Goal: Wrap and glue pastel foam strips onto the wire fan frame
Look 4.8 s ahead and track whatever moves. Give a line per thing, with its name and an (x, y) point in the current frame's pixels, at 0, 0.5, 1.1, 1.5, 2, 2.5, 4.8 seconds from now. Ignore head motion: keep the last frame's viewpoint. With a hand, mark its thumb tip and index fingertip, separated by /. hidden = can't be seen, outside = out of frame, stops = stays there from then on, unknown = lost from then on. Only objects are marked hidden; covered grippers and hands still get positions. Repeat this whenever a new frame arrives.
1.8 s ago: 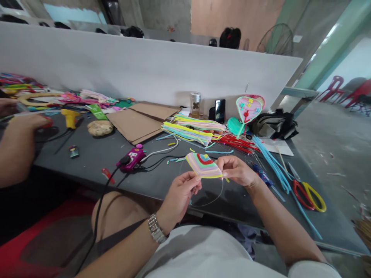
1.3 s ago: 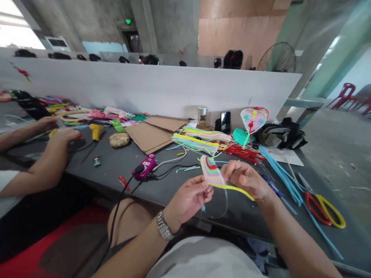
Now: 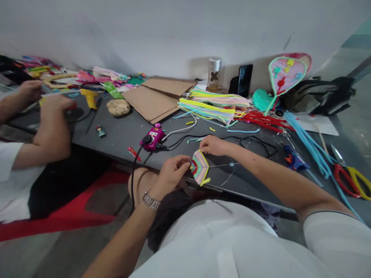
wire fan frame with pastel strips: (203, 168) (201, 168) (200, 169) (199, 169) (195, 169) (198, 166) (201, 165)
blue hot glue gun: (294, 160) (294, 160) (294, 160) (294, 160) (294, 160) (294, 160) (302, 151)
left hand: (192, 164)/(193, 160) (196, 153)/(197, 153) (198, 152)/(199, 158) (196, 151)/(196, 153) (198, 150)/(197, 153) (200, 152)/(197, 150) (197, 154)/(193, 151)
right hand: (201, 152)/(203, 154) (206, 167)/(207, 168) (207, 171)/(207, 174) (208, 171)/(204, 171) (206, 171)/(205, 173) (206, 173)/(206, 174) (296, 157)/(276, 155)

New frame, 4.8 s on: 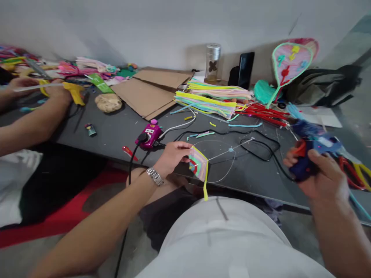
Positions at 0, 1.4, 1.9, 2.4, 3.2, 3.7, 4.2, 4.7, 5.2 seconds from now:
blue hot glue gun: (313, 147) (217, 155) (216, 155) (216, 154) (216, 155) (216, 155) (238, 151) (238, 153) (229, 168)
left hand: (199, 152)/(194, 150) (198, 153)/(192, 152) (198, 153)/(193, 152) (198, 153)/(192, 152) (197, 153)/(192, 152) (197, 153)/(192, 153) (196, 152)/(195, 152) (198, 160)/(200, 161) (203, 162)/(206, 161)
right hand: (307, 154)/(284, 151) (208, 160)/(214, 173) (207, 161)/(215, 172) (208, 161)/(215, 174) (207, 162)/(214, 174) (207, 161)/(216, 173) (231, 160)/(230, 166) (229, 162)/(229, 168) (227, 175)/(229, 179)

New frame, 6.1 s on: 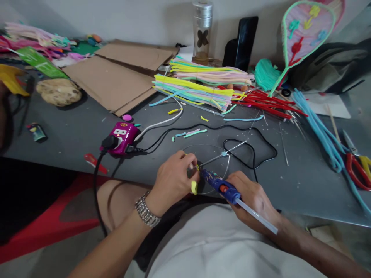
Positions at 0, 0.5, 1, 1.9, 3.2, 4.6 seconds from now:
blue hot glue gun: (223, 188) (220, 189) (217, 193) (213, 195) (213, 194) (242, 179)
left hand: (195, 171)/(195, 169) (193, 172)/(195, 170) (194, 171)/(194, 170) (193, 171)/(194, 171) (193, 172)/(193, 171) (201, 192)/(205, 190)
right hand: (231, 192)/(225, 191) (224, 193)/(225, 194) (227, 193)/(222, 193) (230, 192)/(226, 197) (229, 192)/(227, 199) (240, 190)/(244, 192)

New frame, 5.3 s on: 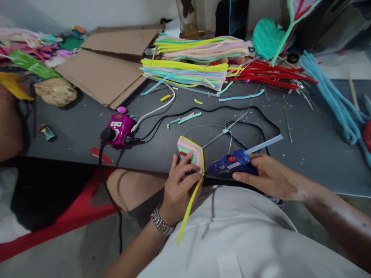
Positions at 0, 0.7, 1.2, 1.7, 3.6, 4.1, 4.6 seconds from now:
blue hot glue gun: (233, 164) (231, 163) (230, 164) (229, 164) (312, 136) (303, 135) (303, 135)
thin wooden stick: (354, 94) (354, 94) (354, 94) (354, 94) (354, 94) (347, 68) (336, 30)
right hand: (232, 173)/(231, 175) (230, 174)/(229, 176) (229, 175)/(233, 183) (229, 175)/(229, 181) (311, 139)/(301, 141) unknown

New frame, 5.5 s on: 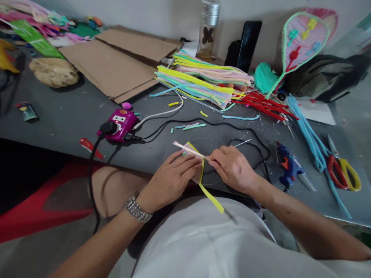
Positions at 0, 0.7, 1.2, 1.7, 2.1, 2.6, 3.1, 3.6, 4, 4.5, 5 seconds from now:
thin wooden stick: (191, 151) (195, 149) (202, 102) (182, 113) (177, 115) (178, 115) (187, 114) (194, 114) stops
left hand: (188, 174)/(202, 168) (195, 170)/(200, 167) stops
right hand: (210, 160)/(213, 164) (212, 158)/(213, 164) (189, 122)/(198, 126) (176, 128)/(185, 129) (176, 132)/(183, 132) (177, 133)/(185, 133) (178, 133)/(188, 135) (180, 130)/(188, 132) (179, 132)/(188, 135) (181, 131)/(190, 134) (182, 133)/(190, 137)

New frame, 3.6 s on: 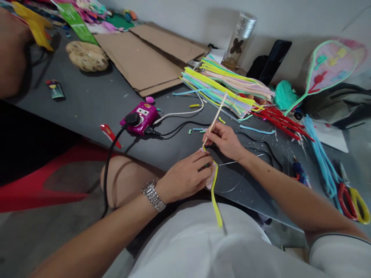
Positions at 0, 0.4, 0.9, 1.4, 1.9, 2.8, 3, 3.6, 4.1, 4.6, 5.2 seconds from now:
thin wooden stick: (215, 120) (213, 120) (216, 122) (214, 121) (208, 122) (236, 119) (256, 153) (242, 167) (245, 161) (243, 160) (239, 161)
left hand: (208, 176)/(213, 175) (208, 176)/(212, 174) (207, 176)/(212, 175) (208, 176)/(212, 175) (208, 176)/(213, 174) (209, 177)/(215, 173) (208, 180)/(214, 173) (208, 181)/(216, 172) (207, 181)/(217, 171) (210, 197)/(216, 192) (206, 192)/(211, 194)
right hand: (204, 134)/(208, 137) (203, 136)/(207, 139) (205, 136)/(209, 139) (205, 137)/(210, 142) (203, 139)/(209, 143) (221, 135)/(224, 141) (234, 161)/(234, 166) (228, 167)/(222, 169) stops

